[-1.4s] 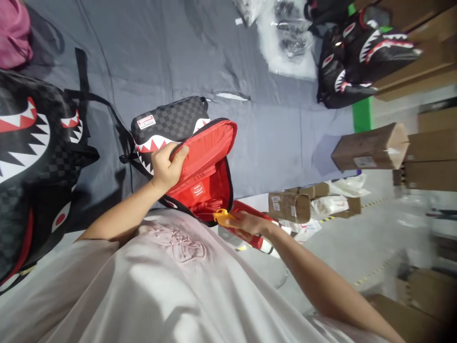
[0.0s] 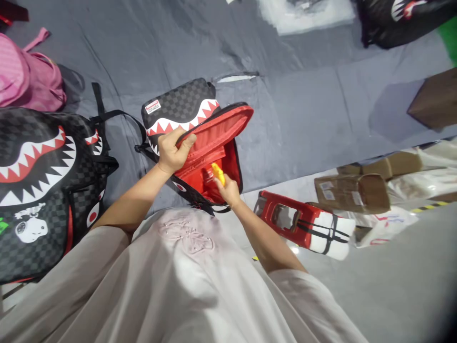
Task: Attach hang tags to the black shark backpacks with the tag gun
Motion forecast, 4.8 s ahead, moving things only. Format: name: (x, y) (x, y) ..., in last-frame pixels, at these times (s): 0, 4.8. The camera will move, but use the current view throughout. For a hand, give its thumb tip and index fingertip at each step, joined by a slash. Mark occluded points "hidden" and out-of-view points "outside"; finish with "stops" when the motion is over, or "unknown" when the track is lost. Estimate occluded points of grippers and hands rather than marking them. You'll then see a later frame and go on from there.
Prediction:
orange tool gun with metal nozzle: (218, 174) (260, 161)
black checkered shark backpack: (191, 141) (265, 105)
black checkered shark backpack: (50, 189) (183, 178)
left hand: (195, 137)/(185, 147) (126, 198)/(127, 195)
right hand: (212, 182)/(215, 179) (259, 154)/(252, 156)

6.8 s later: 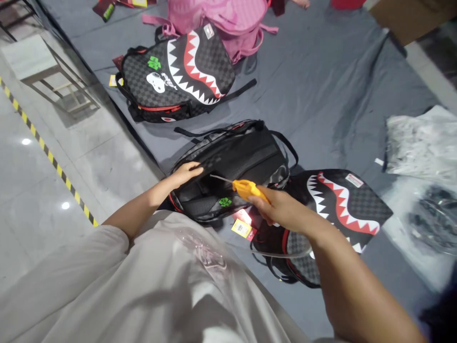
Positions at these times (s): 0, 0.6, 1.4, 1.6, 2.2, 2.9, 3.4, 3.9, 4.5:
orange tool gun with metal nozzle: (248, 191) (260, 193) (289, 227) (297, 222) (230, 249) (202, 218) (216, 221) (213, 224) (191, 248)
black checkered shark backpack: (228, 170) (230, 173) (232, 173) (233, 173) (235, 170) (239, 169) (243, 170) (244, 169) (241, 167)
left hand: (201, 166)/(202, 166) (218, 200)/(220, 180) (214, 185)/(216, 189) (223, 201)/(230, 188) (194, 164)/(195, 160) (206, 164)/(206, 173) (205, 160)/(204, 172) (204, 155)/(204, 169) (201, 156)/(205, 168)
right hand: (249, 193)/(252, 200) (264, 194)/(267, 195) (292, 228)/(291, 233) (299, 229)/(298, 231) (228, 252)/(227, 252) (197, 221)/(205, 222) (209, 223)/(211, 227) (205, 226)/(209, 230) (184, 247)/(189, 248)

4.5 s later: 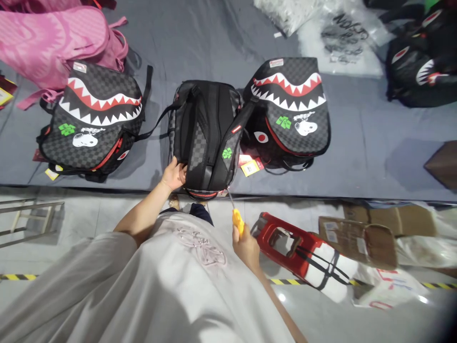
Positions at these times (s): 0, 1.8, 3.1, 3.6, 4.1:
orange tool gun with metal nozzle: (238, 222) hidden hidden hidden (238, 194)
black checkered shark backpack: (206, 136) (176, 132) (214, 136) (204, 135) (188, 142)
left hand: (174, 158)/(186, 163) (187, 189)/(193, 166) (230, 126)/(213, 132) (217, 114)/(201, 131) (187, 110)/(181, 130)

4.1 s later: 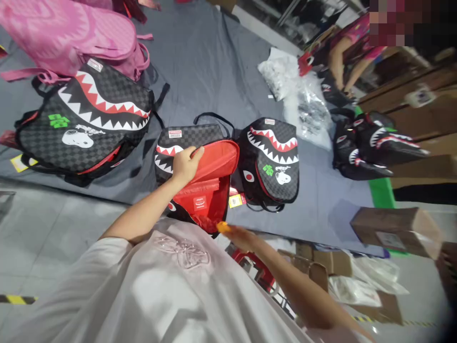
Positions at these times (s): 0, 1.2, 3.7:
orange tool gun with metal nozzle: (224, 229) (196, 196) hidden
black checkered shark backpack: (196, 176) (211, 173) (201, 159)
left hand: (203, 149)/(193, 163) (215, 158)/(203, 165) (205, 222)/(199, 216)
right hand: (223, 232)/(224, 234) (201, 198)/(204, 193) unknown

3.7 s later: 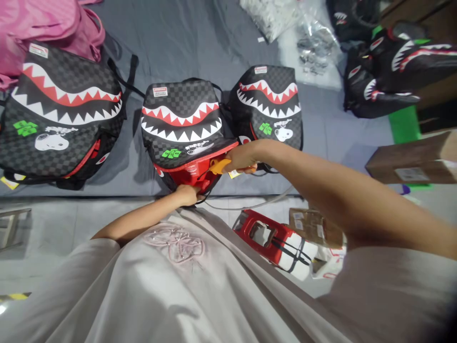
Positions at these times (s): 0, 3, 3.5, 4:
orange tool gun with metal nozzle: hidden hidden (192, 159) (197, 143)
black checkered shark backpack: (186, 133) (296, 81) stops
black checkered shark backpack: (61, 114) (61, 126) (54, 114) (134, 122)
left hand: (204, 197)/(199, 192) (130, 137)/(98, 118) (95, 141)/(95, 140) (66, 91)/(77, 104)

